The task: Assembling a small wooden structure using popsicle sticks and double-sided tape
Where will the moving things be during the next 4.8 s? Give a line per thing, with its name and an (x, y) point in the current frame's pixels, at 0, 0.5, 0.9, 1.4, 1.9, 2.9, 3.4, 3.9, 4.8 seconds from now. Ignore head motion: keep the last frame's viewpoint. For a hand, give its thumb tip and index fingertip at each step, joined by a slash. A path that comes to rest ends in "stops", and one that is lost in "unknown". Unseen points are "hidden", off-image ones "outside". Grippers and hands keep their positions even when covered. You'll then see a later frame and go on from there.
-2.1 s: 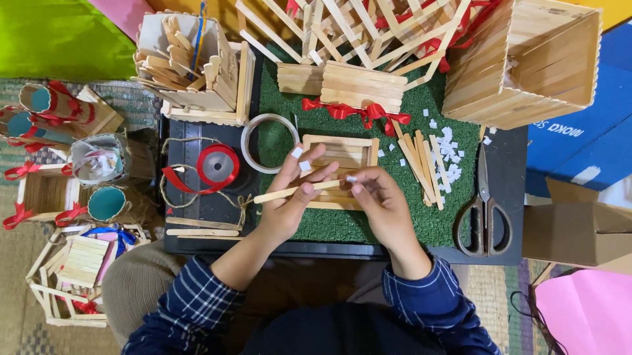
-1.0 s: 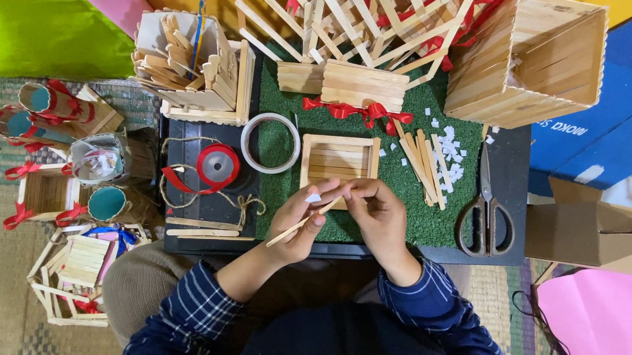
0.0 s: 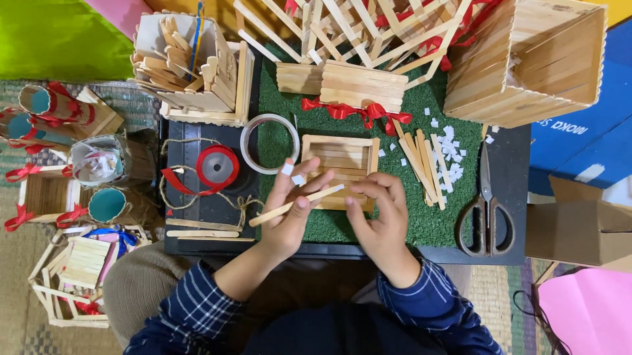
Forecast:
wooden popsicle stick: (296, 204) (302, 208) (303, 208) (293, 194) (300, 194) (327, 230) (326, 255) (338, 253) (302, 190)
small white tape square: (299, 179) (305, 184) (306, 184) (295, 169) (302, 168) (354, 201) (356, 228) (354, 212) (351, 187)
small white tape square: (287, 169) (299, 176) (302, 175) (283, 150) (292, 148) (346, 188) (331, 210) (315, 185) (296, 155)
left hand: (303, 198)/(290, 151) (313, 200)/(302, 155) (314, 199)/(304, 156) (300, 185)/(285, 143) (308, 186)/(292, 140) (348, 229)/(349, 175) (332, 233)/(332, 199) (334, 267)/(338, 264) (319, 190)/(293, 152)
right hand: (348, 196)/(350, 185) (344, 189)/(347, 179) (347, 187)/(345, 185) (367, 189)/(360, 189) (435, 154)/(439, 140) (358, 203)/(358, 208) (362, 231)/(364, 234) (342, 259)/(341, 246) (358, 187)/(357, 189)

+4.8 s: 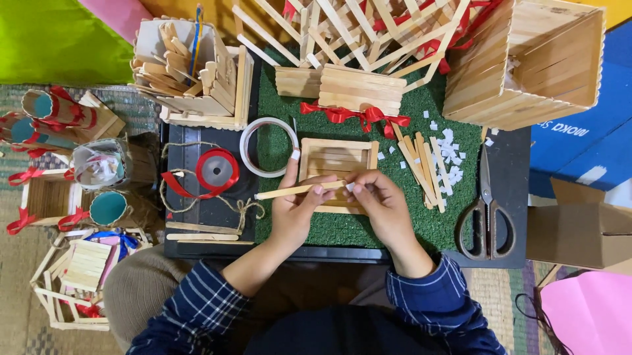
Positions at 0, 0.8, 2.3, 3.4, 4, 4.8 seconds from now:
wooden popsicle stick: (301, 189) (308, 200) (301, 196) (299, 186) (302, 190) (299, 192)
small white tape square: (295, 155) (312, 167) (309, 165) (306, 158) (311, 164) (307, 165)
left hand: (318, 189)/(293, 152) (331, 198)/(310, 156) (324, 195)/(310, 157) (316, 184)/(306, 154) (325, 191)/(313, 158) (318, 189)/(310, 158)
right hand: (357, 186)/(356, 188) (349, 196)/(351, 200) (344, 196)/(361, 190) (342, 187)/(336, 181) (343, 187)/(338, 182) (347, 189)/(342, 179)

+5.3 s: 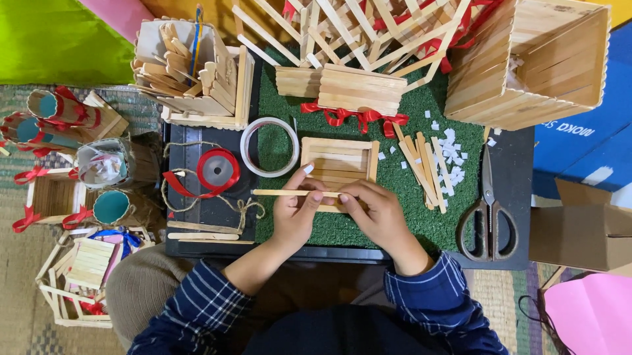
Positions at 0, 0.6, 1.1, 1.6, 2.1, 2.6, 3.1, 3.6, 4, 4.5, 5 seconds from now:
wooden popsicle stick: (298, 193) (306, 203) (302, 170) (318, 178) (323, 181) stops
small white tape square: (308, 169) (310, 178) (314, 176) (327, 181) (331, 185) (333, 188) (334, 187) stops
left hand: (318, 192)/(310, 162) (330, 206)/(314, 169) (315, 188)/(319, 172) (324, 195)/(330, 179) (329, 196)/(337, 188) stops
right hand: (345, 195)/(335, 196) (348, 205)/(341, 205) (354, 200)/(346, 195) (342, 207)/(335, 201) (339, 210)/(335, 207) stops

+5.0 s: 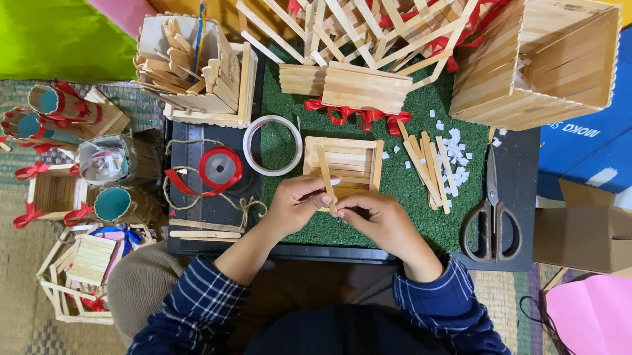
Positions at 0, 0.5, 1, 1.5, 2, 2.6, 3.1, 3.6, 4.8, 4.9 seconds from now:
wooden popsicle stick: (327, 179) (327, 179) (328, 181) (328, 181) (325, 179) (326, 180) (326, 182) (322, 175) (301, 158) (301, 159)
small white tape square: (335, 181) (335, 181) (336, 183) (336, 183) (333, 181) (335, 183) (335, 186) (330, 177) (312, 161) (312, 161)
left hand: (332, 194)/(339, 189) (332, 194)/(339, 187) (333, 195)/(340, 186) (332, 195)/(339, 190) (332, 195)/(337, 181) (332, 196)/(339, 193) (329, 199)/(339, 197) (327, 196)/(333, 180) (319, 180)/(315, 156) (319, 179)/(315, 156)
right hand: (341, 212)/(336, 208) (342, 212)/(336, 207) (343, 213)/(337, 211) (344, 212)/(337, 211) (345, 210)/(343, 210) (342, 210)/(343, 211) (341, 216)/(337, 217) (342, 209)/(335, 213) (339, 194)/(334, 193) (340, 193)/(334, 193)

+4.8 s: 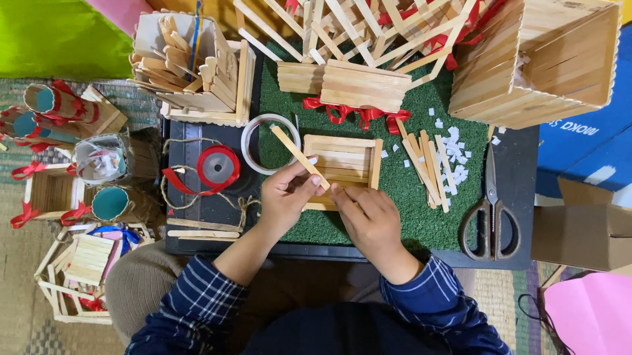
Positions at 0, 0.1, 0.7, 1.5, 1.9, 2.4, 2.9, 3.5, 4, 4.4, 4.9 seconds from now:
wooden popsicle stick: (300, 158) (301, 159) (315, 176) (327, 184) (326, 184) (318, 195) (307, 203) (303, 209) (300, 206) (300, 200) (304, 199)
small white tape square: (312, 161) (312, 161) (323, 176) (334, 186) (333, 186) (329, 198) (328, 184) (329, 191) (324, 190) (320, 184) (323, 183)
left hand: (319, 179)/(315, 155) (318, 179)/(315, 155) (326, 187)/(329, 170) (330, 196)/(340, 187) (330, 197)/(340, 193) (331, 213)/(341, 209) (327, 214)/(333, 185) (330, 211)/(333, 186) (330, 215)/(329, 185) (327, 211)/(323, 182) (330, 208)/(325, 177)
right hand: (339, 194)/(334, 192) (340, 192)/(334, 192) (337, 199)/(335, 196) (343, 210)/(336, 211) (342, 211)/(336, 211) (343, 229)/(339, 228) (341, 216)/(342, 214) (347, 211)/(346, 204) (348, 215)/(343, 212) (349, 216)/(341, 211) (350, 211)/(345, 210)

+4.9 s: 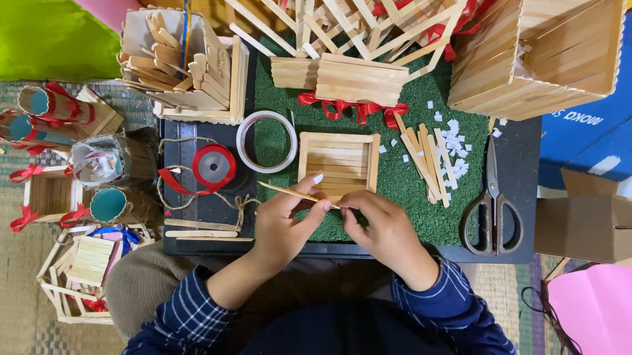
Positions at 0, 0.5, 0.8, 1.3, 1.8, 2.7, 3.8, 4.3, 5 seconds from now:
wooden popsicle stick: (299, 195) (307, 189) (305, 185) (305, 185) (306, 186) (301, 194) (293, 180) (294, 187) (307, 194)
small white tape square: (318, 178) (320, 175) (317, 173) (321, 174) (322, 174) (322, 173) (311, 160) (312, 170) (330, 178)
left hand: (326, 204)/(320, 172) (325, 200)/(320, 170) (327, 199)/(320, 169) (328, 204)/(322, 171) (326, 203)/(323, 171) (323, 202)/(325, 169) (323, 193)/(315, 154) (324, 200)/(319, 164) (336, 209)/(336, 171)
right hand: (346, 206)/(341, 206) (343, 208)/(338, 208) (341, 207)/(337, 208) (341, 211)/(339, 213) (342, 210)/(336, 212) (365, 194)/(359, 194) (471, 152)/(466, 139) (381, 195)/(367, 191) (344, 213)/(343, 204)

